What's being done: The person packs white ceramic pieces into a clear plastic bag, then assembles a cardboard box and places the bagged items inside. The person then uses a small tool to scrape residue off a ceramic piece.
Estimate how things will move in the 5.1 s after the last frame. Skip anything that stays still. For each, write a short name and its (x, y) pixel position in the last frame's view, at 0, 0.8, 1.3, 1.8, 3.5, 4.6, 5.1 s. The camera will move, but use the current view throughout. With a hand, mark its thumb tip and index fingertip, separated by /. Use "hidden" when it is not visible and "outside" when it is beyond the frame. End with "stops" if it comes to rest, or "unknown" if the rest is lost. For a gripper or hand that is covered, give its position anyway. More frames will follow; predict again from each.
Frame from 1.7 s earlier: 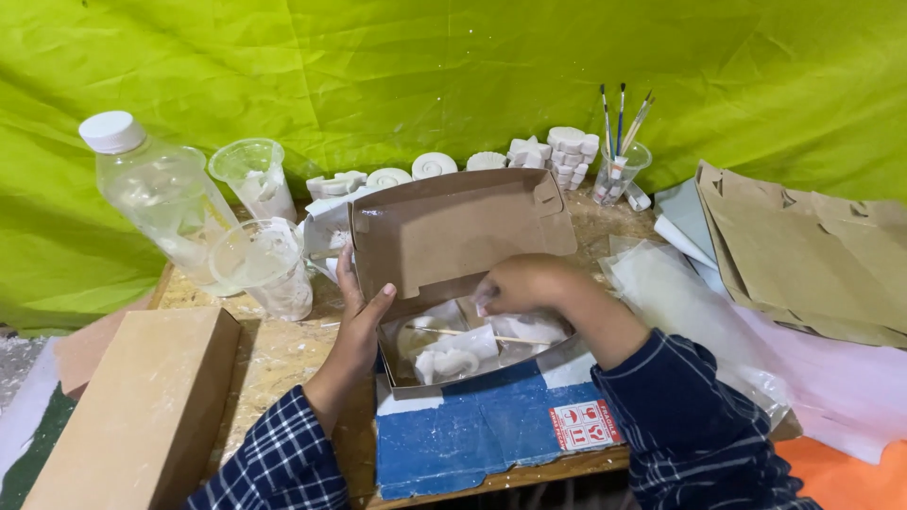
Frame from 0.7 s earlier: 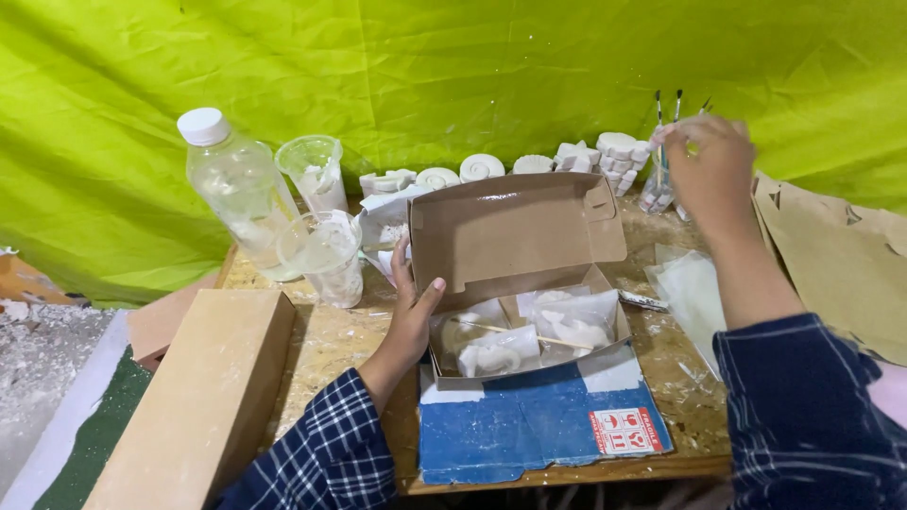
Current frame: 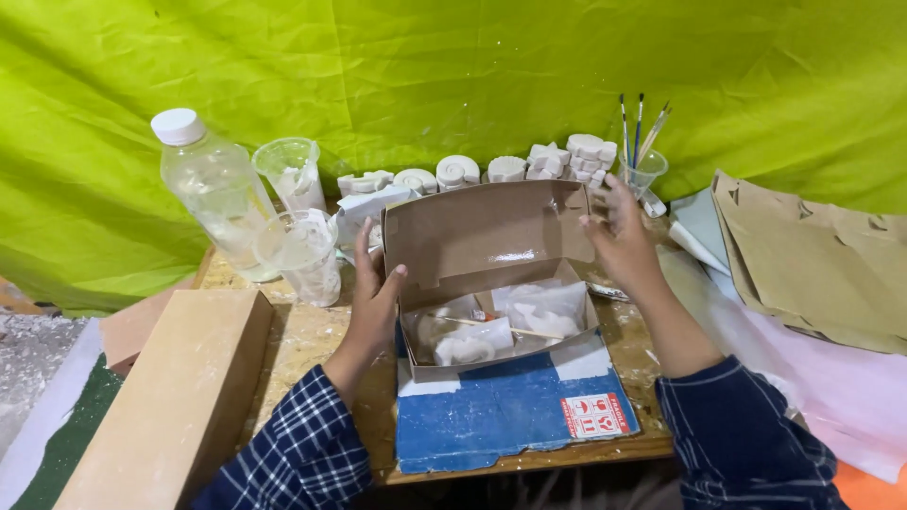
brown cardboard box with hinged lid: (490, 283) (499, 311) (501, 317) (502, 314) (63, 445) (124, 385) (124, 380)
left hand: (401, 271)/(365, 219) (408, 318)/(439, 281) (432, 383)/(472, 319) (459, 357)/(467, 300) outside outside (488, 384)/(495, 358)
right hand: (581, 219)/(609, 174) (612, 295)/(569, 267) (589, 339)/(557, 322) (561, 315)/(541, 259) (542, 326)/(513, 292) (536, 322)/(516, 291) (546, 298)/(535, 274)

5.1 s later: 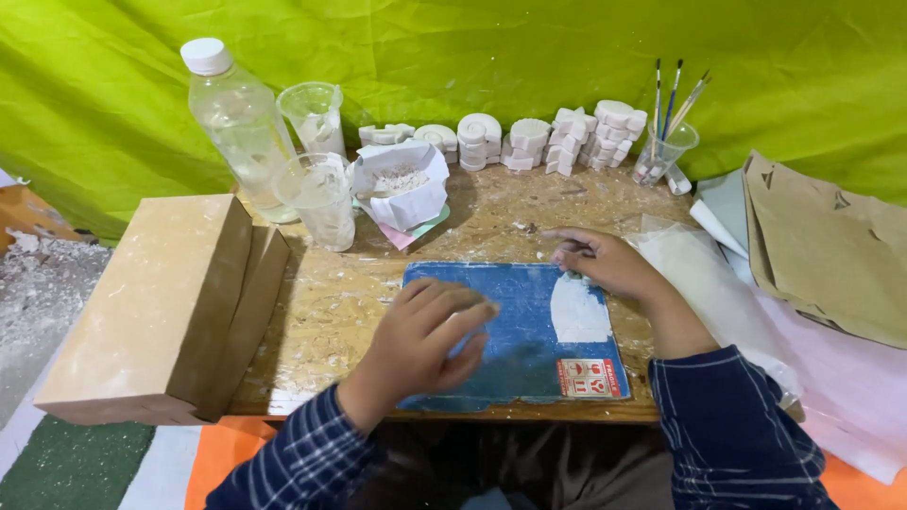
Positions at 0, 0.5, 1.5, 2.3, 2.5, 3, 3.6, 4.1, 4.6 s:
white ceramic fish: (619, 113) (619, 113) (602, 109) (535, 206) stops
white ceramic fish: hidden hidden hidden (600, 117) (604, 120) (601, 123) (603, 104) (485, 198) (535, 198)
white ceramic fish: hidden hidden hidden hidden hidden hidden (603, 122) (480, 232) (479, 233)
left hand: (484, 327)/(493, 302) (488, 240)/(498, 229) (485, 251)/(498, 238) (484, 245)/(496, 232) (484, 243)/(495, 230) (484, 244)/(494, 231) (479, 236)/(488, 224) (432, 194)/(475, 207) (462, 220)/(467, 211)
right hand: (556, 258)/(548, 235) (579, 208)/(573, 185) (601, 126)/(602, 93) (596, 146)/(608, 118) (601, 149)/(618, 109) (597, 151)/(618, 111) (600, 134)/(635, 109) (494, 236)/(498, 201) (541, 232)/(541, 196)

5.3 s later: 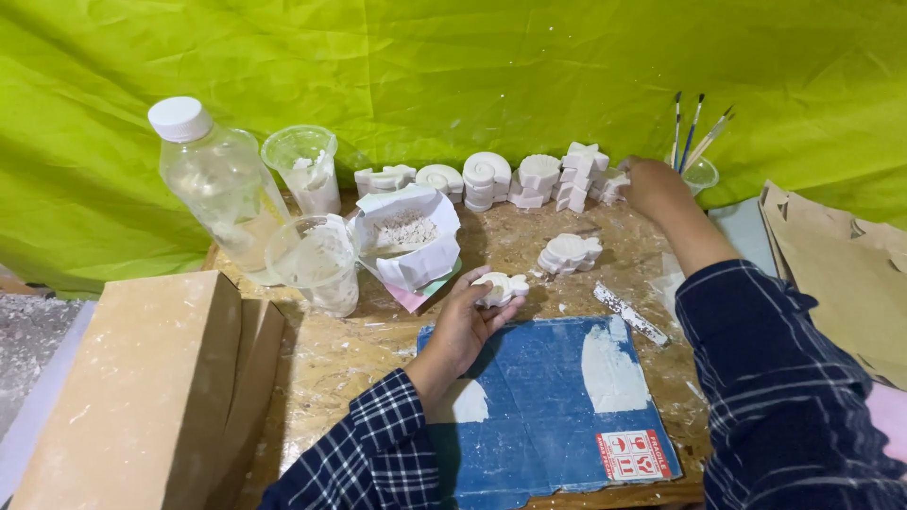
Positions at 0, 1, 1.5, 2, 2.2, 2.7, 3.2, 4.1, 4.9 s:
white ceramic fish: (565, 261) (565, 261) (565, 261) (554, 260) (599, 218) (610, 184) (606, 181) (621, 178) (621, 178)
white ceramic fish: (571, 248) (571, 248) (571, 248) (561, 248) (606, 205) (615, 172) (612, 168) (625, 169) (625, 169)
white ceramic fish: (500, 288) (501, 287) (476, 281) (476, 281) (476, 281) (476, 281) (476, 281) hidden (619, 156)
white ceramic fish with rough edges: (614, 183) (597, 237) (512, 305) (496, 297) (497, 296) (498, 291) (498, 290) (473, 275) (476, 279)
left hand: (487, 280)/(487, 263) (498, 292)/(485, 268) (492, 280)/(502, 275) (488, 288)/(488, 276) (487, 289)/(488, 277) (489, 287)/(489, 276) (490, 288)/(489, 275) (470, 277)/(457, 250) (475, 281)/(469, 258)
right hand: (619, 188)/(627, 172) (614, 236)/(602, 234) (525, 315)/(517, 280) (565, 274)/(555, 234) (603, 231)/(612, 194) (615, 189)/(635, 165) (609, 190)/(629, 161) (515, 294)/(491, 257) (624, 160)/(639, 145)

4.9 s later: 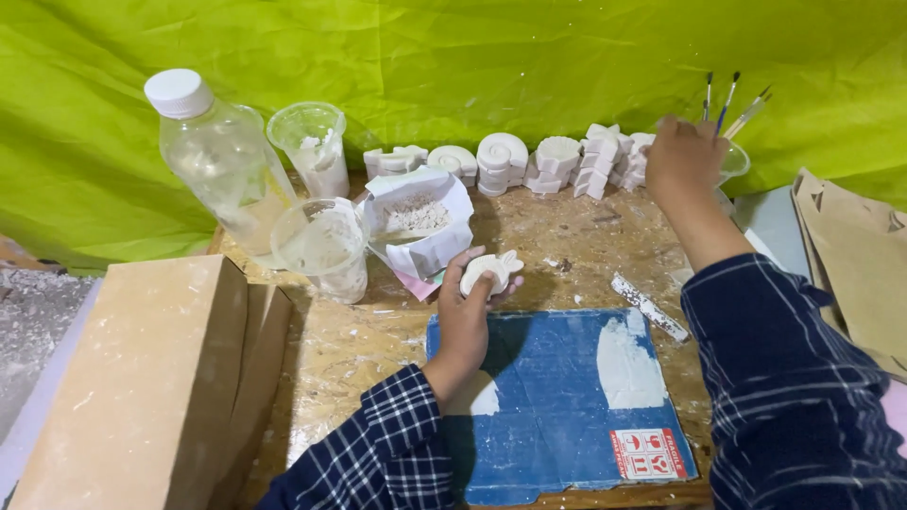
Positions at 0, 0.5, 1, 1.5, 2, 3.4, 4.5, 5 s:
white paper tray of scrapings: (417, 220) (423, 225) (574, 381) stops
black-and-white patterned craft knife: (649, 307) (649, 307) (649, 307) (633, 285) (643, 303) (646, 334) (657, 355) (663, 355)
white ceramic fish with rough edges: (489, 272) (506, 298) (499, 280) (531, 282) (527, 325) (564, 323) (566, 319) (572, 325)
left hand: (486, 273)/(481, 247) (512, 300)/(504, 268) (492, 283)/(490, 250) (504, 277)/(527, 271) (497, 272)/(538, 310) (563, 334)/(542, 279) (571, 347)/(548, 273) (575, 354)/(553, 278)
right hand: (650, 147)/(667, 130) (481, 239)/(469, 223) (621, 351)/(605, 316) (617, 282)/(627, 270) (643, 289)/(617, 274) (603, 332)/(594, 317) (607, 353)/(597, 329) (607, 355)/(600, 334)

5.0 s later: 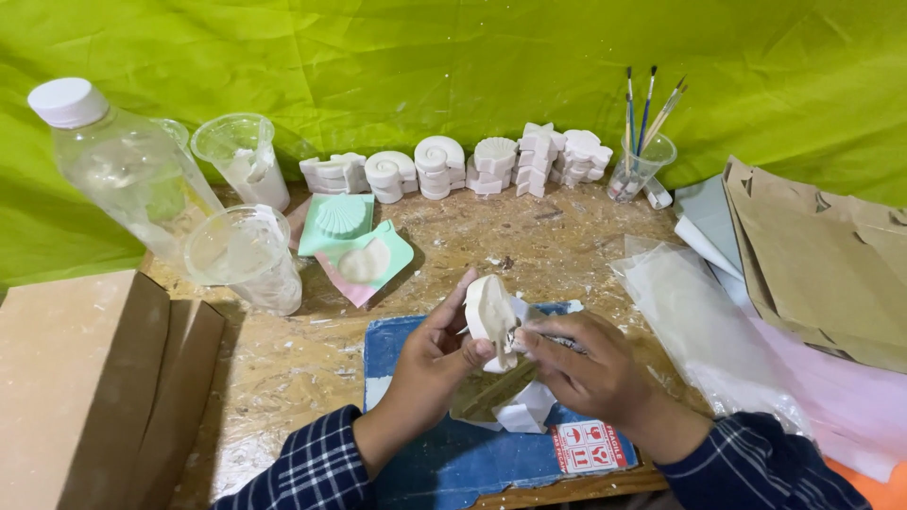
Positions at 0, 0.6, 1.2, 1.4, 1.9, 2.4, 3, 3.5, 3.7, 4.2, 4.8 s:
black-and-white patterned craft knife: (550, 341) (553, 324) (563, 316) (562, 324) (559, 327) (554, 321) (555, 315) (554, 312) (573, 310) (556, 316) (557, 314)
white ceramic fish with rough edges: (492, 322) (505, 337) (509, 345) (506, 345) (508, 345) (513, 349) (515, 351) (513, 345) (516, 342) (490, 323) (489, 331)
left hand: (492, 350)/(475, 276) (501, 362)/(494, 288) (505, 369)/(502, 294) (505, 367)/(502, 295) (505, 367)/(502, 296) (512, 370)/(506, 299) (513, 369)/(506, 299) (514, 370)/(505, 296) (518, 381)/(516, 306) (476, 342)/(488, 283) (470, 327)/(494, 285)
right hand: (537, 350)/(524, 329) (544, 336)/(534, 315) (542, 329)/(536, 309) (541, 332)/(535, 312) (540, 332)/(535, 312) (538, 334)/(533, 311) (535, 335)/(527, 312) (537, 329)/(536, 300) (554, 319)/(567, 284) (540, 327)/(537, 287) (534, 324)/(523, 305)

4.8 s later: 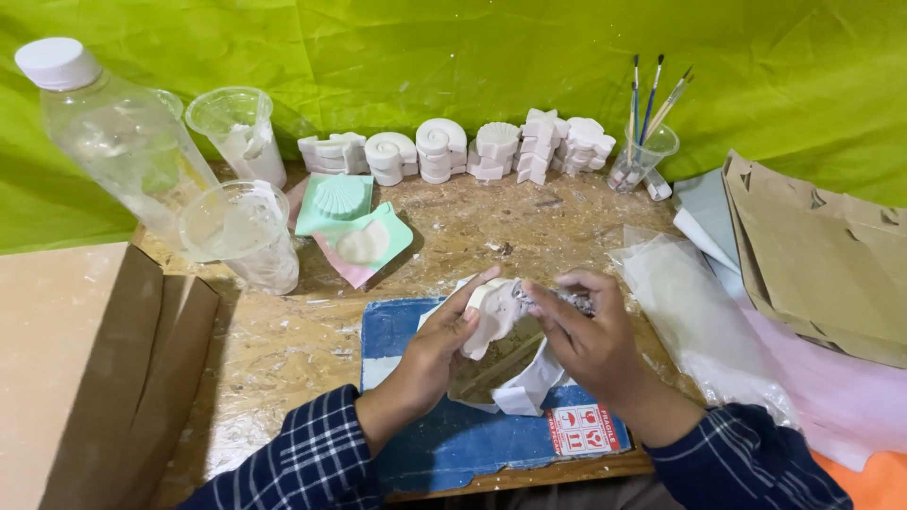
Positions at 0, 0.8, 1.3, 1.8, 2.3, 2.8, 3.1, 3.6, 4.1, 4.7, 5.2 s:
black-and-white patterned craft knife: (558, 299) (553, 309) (552, 315) (546, 320) (542, 324) (541, 322) (546, 317) (541, 327) (532, 336) (512, 352) (520, 340)
white ceramic fish with rough edges: (490, 315) (492, 322) (495, 327) (494, 331) (494, 330) (497, 331) (496, 334) (493, 330) (491, 321) (492, 310) (486, 308)
left hand: (472, 310)/(496, 269) (483, 312)/(509, 268) (484, 318)/(507, 276) (481, 316)/(510, 285) (480, 313)/(508, 285) (482, 311)/(513, 281) (480, 312)/(508, 281) (474, 312)/(502, 282) (466, 306)/(493, 277) (458, 302)/(483, 269) (456, 294)/(479, 262)
right hand: (534, 309)/(525, 289) (533, 314)/(519, 300) (534, 316)/(513, 307) (531, 325)/(506, 320) (525, 327)/(505, 320) (523, 325)/(504, 313) (523, 327)/(505, 315) (518, 335)/(498, 325) (510, 341)/(488, 332) (506, 348)/(483, 339) (506, 338)/(484, 329)

